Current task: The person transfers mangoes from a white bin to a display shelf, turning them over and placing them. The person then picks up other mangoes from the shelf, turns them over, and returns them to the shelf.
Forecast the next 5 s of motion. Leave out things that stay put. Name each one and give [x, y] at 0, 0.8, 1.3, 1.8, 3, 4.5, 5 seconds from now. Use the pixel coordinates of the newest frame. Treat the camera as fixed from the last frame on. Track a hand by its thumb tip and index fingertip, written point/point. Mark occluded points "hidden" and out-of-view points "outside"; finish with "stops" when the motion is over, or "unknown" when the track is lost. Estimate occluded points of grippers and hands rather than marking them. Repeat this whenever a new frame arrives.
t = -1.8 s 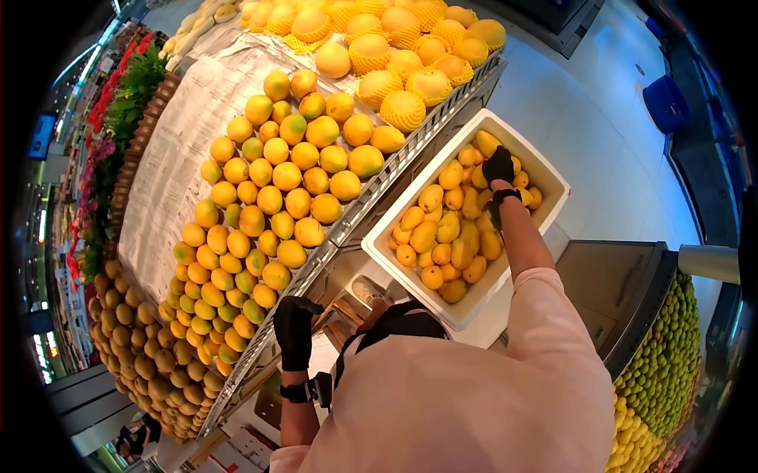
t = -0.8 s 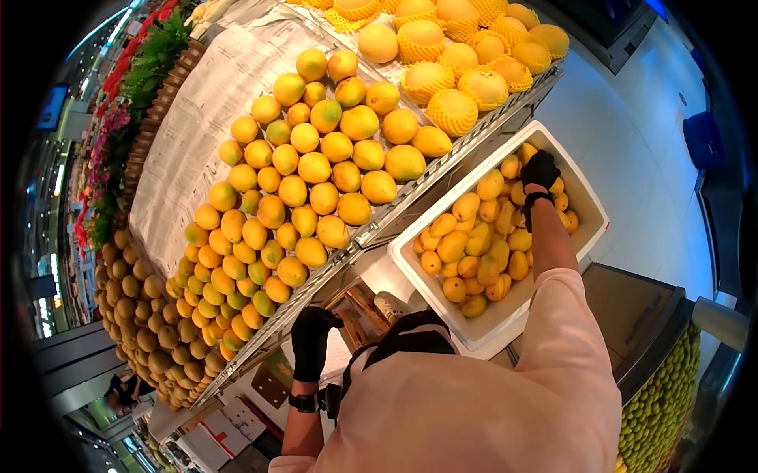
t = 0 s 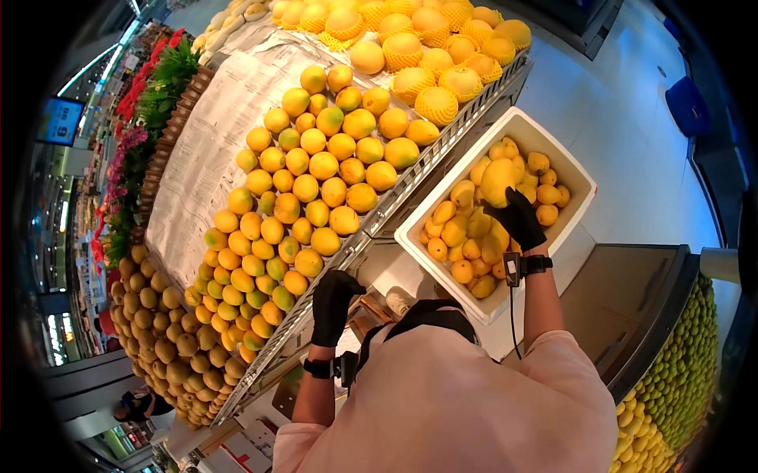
large yellow mango: [497, 182] [385, 259] [317, 277] [285, 275] [259, 271] [232, 176] [232, 175]
left hand: [336, 276]/[351, 283] [355, 285]/[360, 266] [318, 297]/[318, 266] [316, 299]/[303, 274] [279, 281]/[246, 260] [235, 184]/[233, 166] [214, 178]/[222, 153]
right hand: [510, 190]/[493, 182] [377, 279]/[399, 251] [336, 308]/[345, 276] [353, 284]/[354, 269] [396, 265]/[390, 259] [405, 263]/[404, 256] [428, 265]/[429, 259]

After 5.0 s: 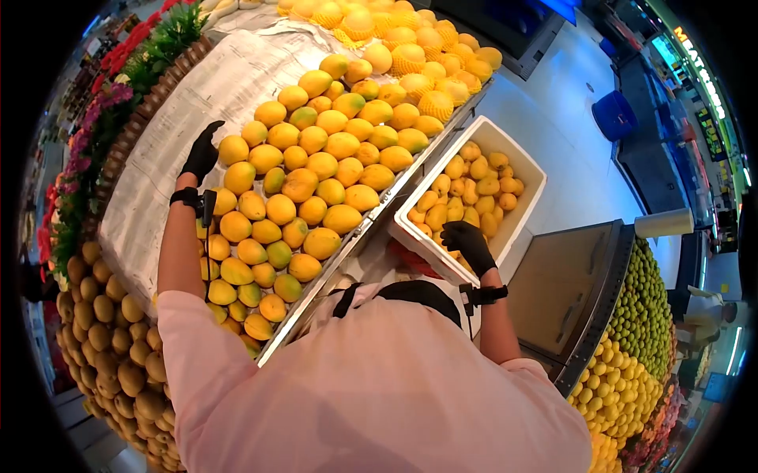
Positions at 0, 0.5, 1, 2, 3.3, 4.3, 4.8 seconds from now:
golden yellow mango: hidden hidden hidden hidden [496, 157] [393, 213] [329, 252]
left hand: [208, 151]/[223, 123] [216, 161]/[217, 138] [360, 249]/[357, 238] [413, 268]/[408, 256] [403, 293]/[399, 281] [357, 254]/[353, 247] [314, 259]/[324, 260]
right hand: [449, 230]/[445, 227] [453, 219]/[448, 217] [457, 228]/[454, 229] [498, 190]/[506, 183] [493, 160]/[502, 160] [407, 220]/[393, 212] [346, 251]/[340, 238]

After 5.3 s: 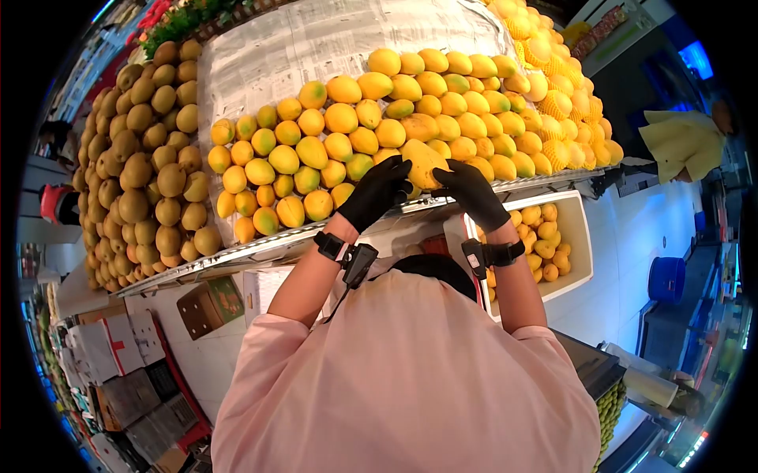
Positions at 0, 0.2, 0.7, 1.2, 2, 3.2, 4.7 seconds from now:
golden yellow mango: [424, 164] [428, 153] [401, 160] [347, 114] [353, 51] [358, 66] [358, 65]
left hand: [405, 163]/[413, 163] [411, 165]/[410, 155] [394, 159]/[398, 162] [329, 126]/[345, 116] [362, 61]/[354, 50] [350, 63]/[361, 54] [342, 203]/[347, 195]
right hand: [438, 173]/[433, 167] [428, 172]/[442, 146] [414, 176]/[421, 140] [445, 183]/[459, 156] [475, 195]/[485, 182] [476, 202]/[483, 190] [474, 271]/[471, 267]

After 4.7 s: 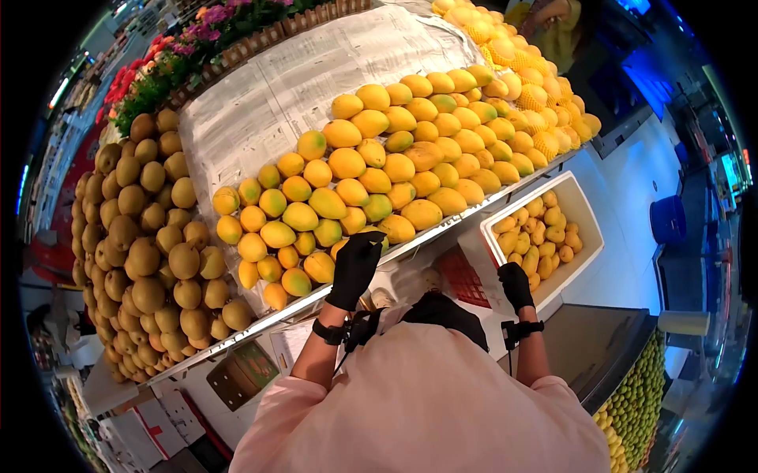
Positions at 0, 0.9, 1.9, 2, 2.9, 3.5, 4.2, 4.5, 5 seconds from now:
oblong yellow mango: hidden hidden [555, 212] [555, 212] [551, 211] [566, 217] [526, 226] [501, 229] [463, 235]
left hand: [379, 247]/[381, 238] [429, 239]/[432, 250] [474, 264]/[474, 268] [470, 266]/[470, 269] [467, 259]/[467, 261] [465, 239]/[465, 245] [520, 243]/[511, 220] [492, 237]/[487, 224] [477, 258]/[470, 233]
right hand: [504, 274]/[500, 272] [527, 279]/[527, 278] [549, 214]/[551, 216] [547, 213]/[550, 217] [540, 211]/[548, 213] [570, 226]/[567, 219] [525, 247]/[525, 215] [509, 244]/[511, 217] [502, 249]/[495, 227]

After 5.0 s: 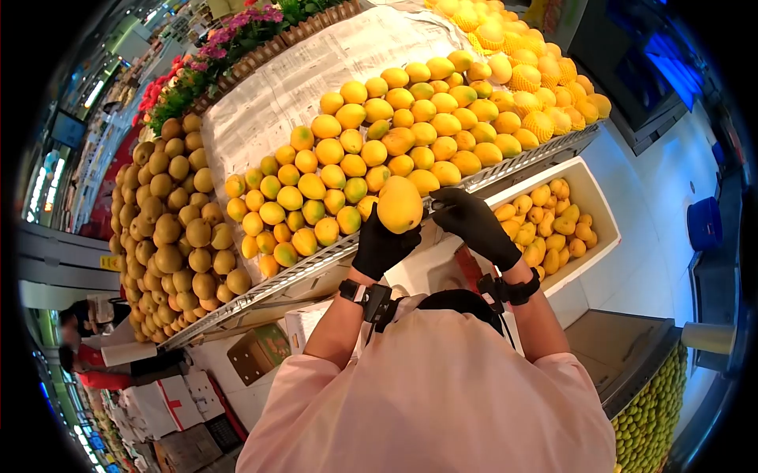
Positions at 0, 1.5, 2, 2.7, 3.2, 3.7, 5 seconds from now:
oblong yellow mango: [399, 205] [435, 211] [399, 177] [301, 103] [312, 109] stops
left hand: [419, 229]/[407, 203] [439, 226]/[433, 194] [412, 187]/[395, 166] [306, 117]/[301, 95] [310, 120]/[316, 98] [301, 123]/[308, 95] [417, 172]/[419, 163]
right hand: [434, 217]/[436, 197] [451, 235]/[451, 189] [464, 200]/[465, 173] [474, 201]/[476, 183] [468, 210]/[470, 199] [459, 211]/[461, 203] [517, 263]/[519, 266]

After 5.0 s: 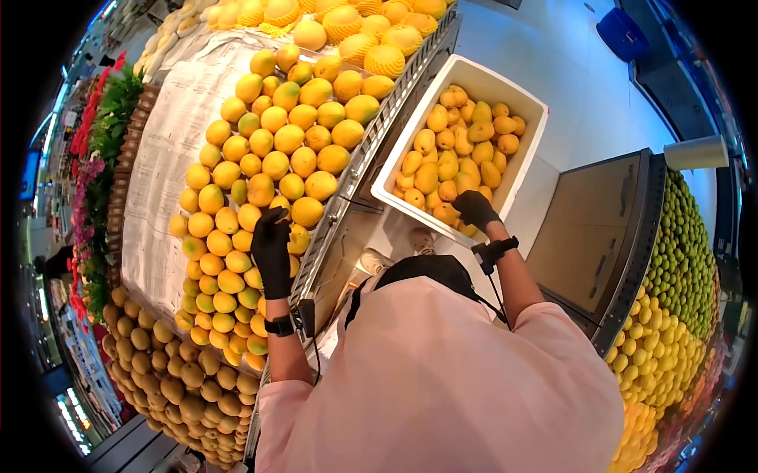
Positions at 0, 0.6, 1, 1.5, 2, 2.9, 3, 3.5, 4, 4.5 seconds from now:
yellow mango with green and orange blush: hidden hidden [465, 193] [428, 149] [396, 175] [356, 205] [357, 206] [384, 212] [337, 214] [266, 248]
left hand: [285, 223]/[280, 212] [333, 240]/[330, 227] [336, 255]/[332, 244] [355, 236]/[349, 223] [379, 206]/[358, 184] [371, 230]/[360, 210] [375, 231]/[361, 206] [394, 234]/[361, 188] [322, 221]/[341, 208] [274, 257]/[273, 248]
right hand: [452, 209]/[457, 208] [466, 185]/[474, 182] [455, 189]/[467, 182] [436, 153]/[430, 143] [408, 182]/[387, 157] [398, 200]/[382, 191] [395, 203]/[379, 190] [405, 208]/[385, 189] [390, 191]/[378, 185] [388, 191]/[381, 190]

